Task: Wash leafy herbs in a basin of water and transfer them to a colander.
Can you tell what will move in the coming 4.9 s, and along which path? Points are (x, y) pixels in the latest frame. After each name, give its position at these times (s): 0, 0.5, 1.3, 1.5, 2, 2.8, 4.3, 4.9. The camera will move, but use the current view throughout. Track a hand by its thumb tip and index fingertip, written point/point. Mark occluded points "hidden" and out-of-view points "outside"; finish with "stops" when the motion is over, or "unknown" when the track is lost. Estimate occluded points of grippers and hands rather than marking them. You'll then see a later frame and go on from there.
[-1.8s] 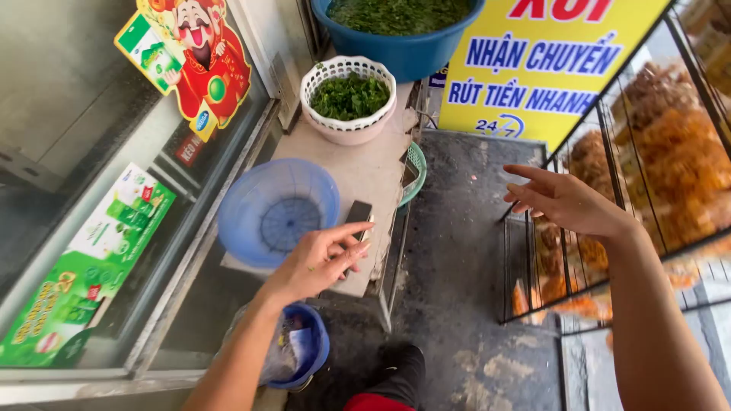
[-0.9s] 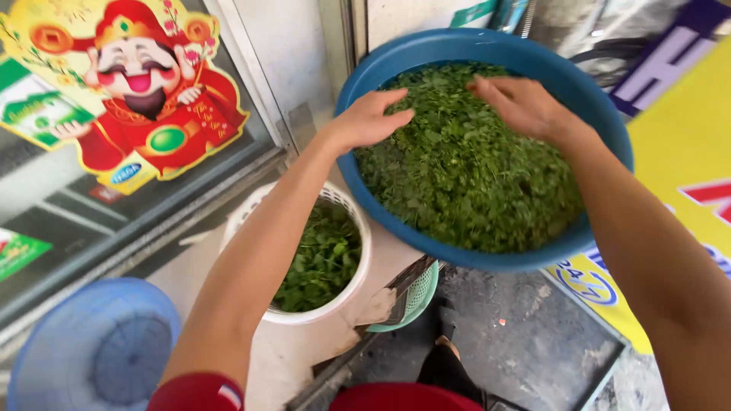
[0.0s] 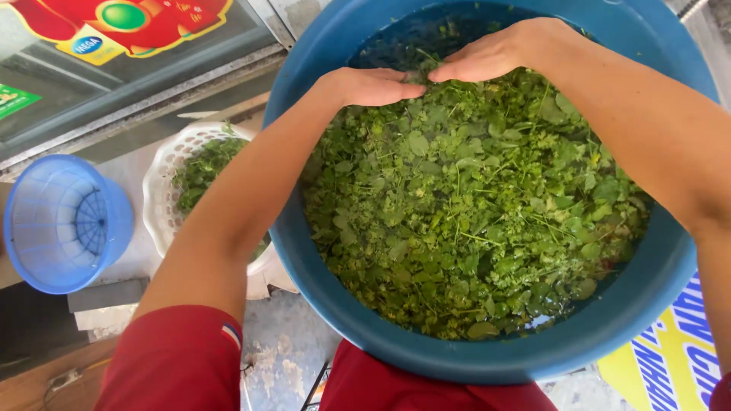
bunch of leafy green herbs: hidden (439, 227) (439, 269) (435, 268) (411, 238) (446, 108) hidden (164, 178)
left hand: (422, 95)/(407, 73) (414, 162)/(408, 144) (401, 225)/(403, 218) (400, 220)/(403, 225) (397, 189)/(431, 205) (405, 18)/(411, 43) (61, 151)/(85, 164) (125, 199)/(106, 178)
right hand: (433, 80)/(442, 57) (438, 149)/(453, 133) (474, 221)/(481, 219) (468, 223)/(482, 225) (425, 192)/(392, 201) (450, 63)/(434, 46) unknown

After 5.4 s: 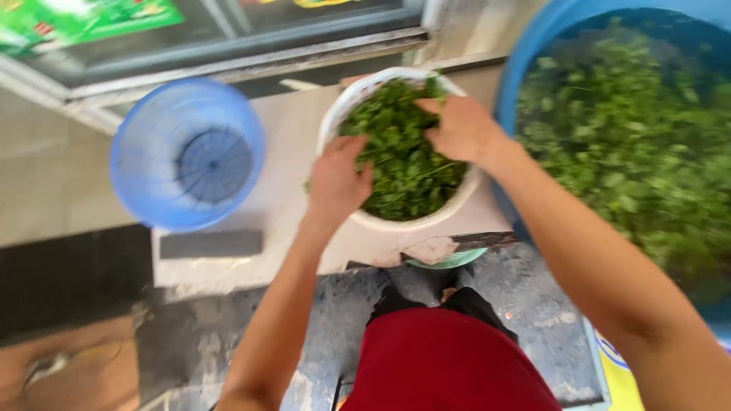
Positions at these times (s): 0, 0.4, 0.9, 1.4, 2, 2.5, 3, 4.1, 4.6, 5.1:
bunch of leafy green herbs: (400, 143) (481, 139) (481, 139) (481, 139) (481, 139) (481, 139) (481, 139) (481, 139) (481, 139) hidden
bunch of leafy green herbs: hidden hidden hidden (639, 200) (596, 233) (592, 252) (631, 211) outside outside (443, 148)
left hand: (367, 164)/(369, 146) (571, 80)/(575, 51) (595, 103)/(594, 70) (594, 133)/(577, 125) (587, 183)/(558, 179) (584, 203)/(560, 210) (629, 165)/(630, 172) (618, 135)/(629, 116) (556, 67)/(542, 61) (378, 159)/(369, 147)
right hand: (429, 134)/(419, 105) (608, 104)/(594, 73) (639, 76)/(641, 53) (691, 61)/(675, 66) (669, 157)/(648, 167) (636, 222)/(600, 239) (666, 181)/(629, 185) outside outside (421, 195)/(412, 144)

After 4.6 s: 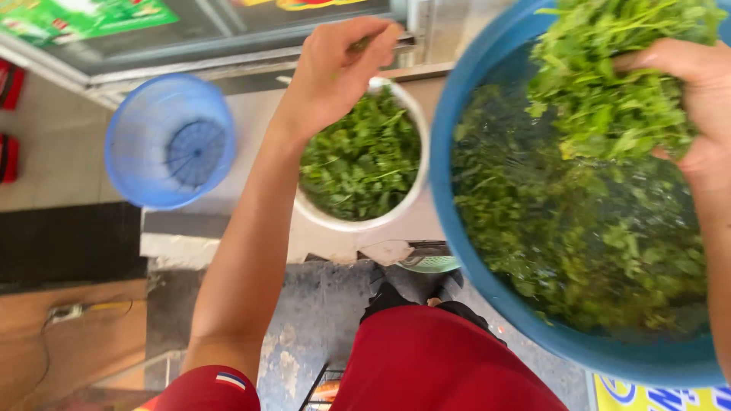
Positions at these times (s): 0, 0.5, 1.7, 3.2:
bunch of leafy green herbs: (617, 78) (350, 127) stops
left hand: (393, 40)/(394, 37) (286, 134)/(286, 123) (333, 138)/(333, 131) (516, 119)/(523, 117)
right hand: (621, 61)/(591, 47) (334, 172)/(326, 122) (340, 52)/(346, 50) (569, 196)/(563, 155)

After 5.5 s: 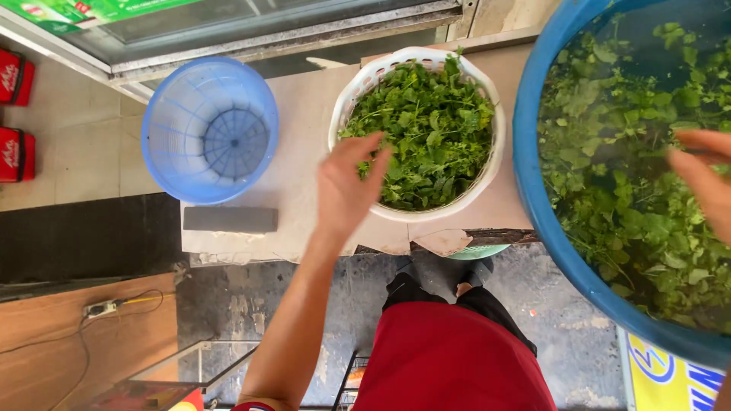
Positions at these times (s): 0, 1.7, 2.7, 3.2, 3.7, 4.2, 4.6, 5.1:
red plastic strainer: hidden hidden (496, 192) (511, 200) (560, 355) outside outside outside
rectangular metal tray: hidden (526, 226) (444, 185) (435, 171) (399, 184) (399, 184) (399, 184) hidden
left hand: (386, 151)/(378, 132) (499, 196)/(515, 183) (416, 224)/(414, 222) (401, 208)/(401, 207) (438, 267)/(441, 269) (691, 261)/outside outside outside
right hand: (671, 158)/(684, 137) outside (477, 201)/(477, 201) (500, 210)/(499, 211) (546, 399)/(551, 401) (719, 336)/outside outside outside

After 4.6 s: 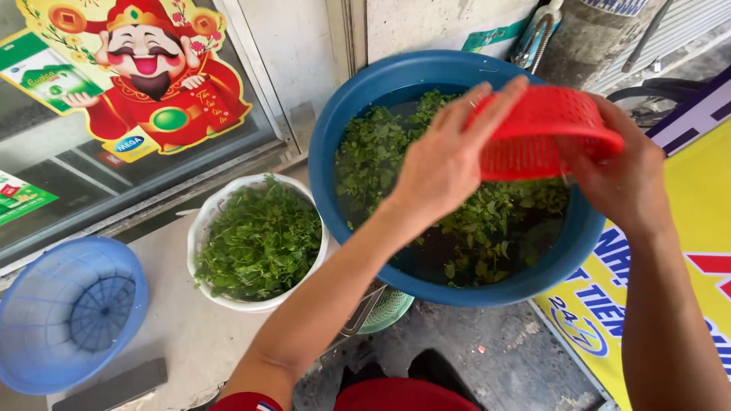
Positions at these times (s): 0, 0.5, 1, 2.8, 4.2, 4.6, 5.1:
red plastic strainer: (539, 134) (462, 69) (419, 69) (396, 104) (503, 206) (527, 155) (520, 137)
clump of loose green herb leaves: (468, 205) (468, 205) (468, 205) (482, 146) (506, 209) (519, 155) (515, 130)
left hand: (480, 143)/(522, 84) (404, 76)/(435, 28) (352, 140)/(325, 135) (386, 201)/(369, 212) (522, 156)/(495, 175) (413, 179)/(390, 176) (419, 210)/(393, 220)
right hand: (565, 146)/(590, 97) (483, 82)/(474, 67) (458, 69)/(460, 37) (429, 83)/(410, 80) (541, 199)/(524, 196) (563, 165)/(551, 163) (532, 148)/(543, 114)

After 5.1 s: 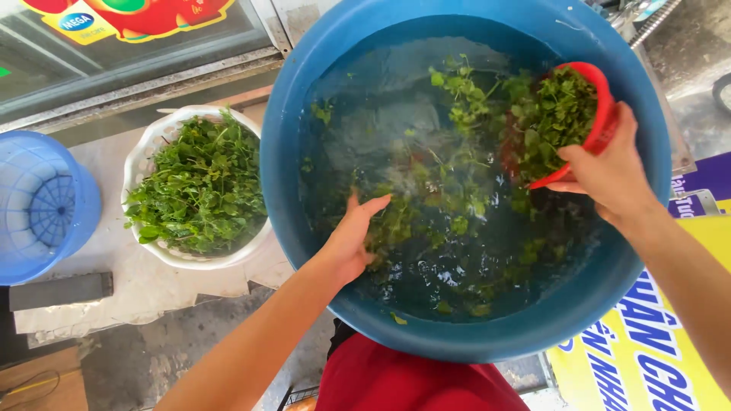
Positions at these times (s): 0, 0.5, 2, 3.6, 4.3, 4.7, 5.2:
red plastic strainer: (560, 126) (491, 92) (439, 140) hidden (511, 131) (576, 82) (491, 103)
clump of loose green herb leaves: (552, 123) (484, 94) (434, 139) hidden (501, 123) (570, 79) (488, 105)
left hand: (386, 196)/(365, 187) (374, 126)/(366, 124) (363, 112)/(367, 117) (379, 177)/(379, 153) (490, 214)/(502, 172) (340, 154)/(292, 83) (85, 228)/(81, 199)
right hand: (566, 148)/(609, 101) (522, 115)/(532, 73) (484, 147)/(478, 144) unknown

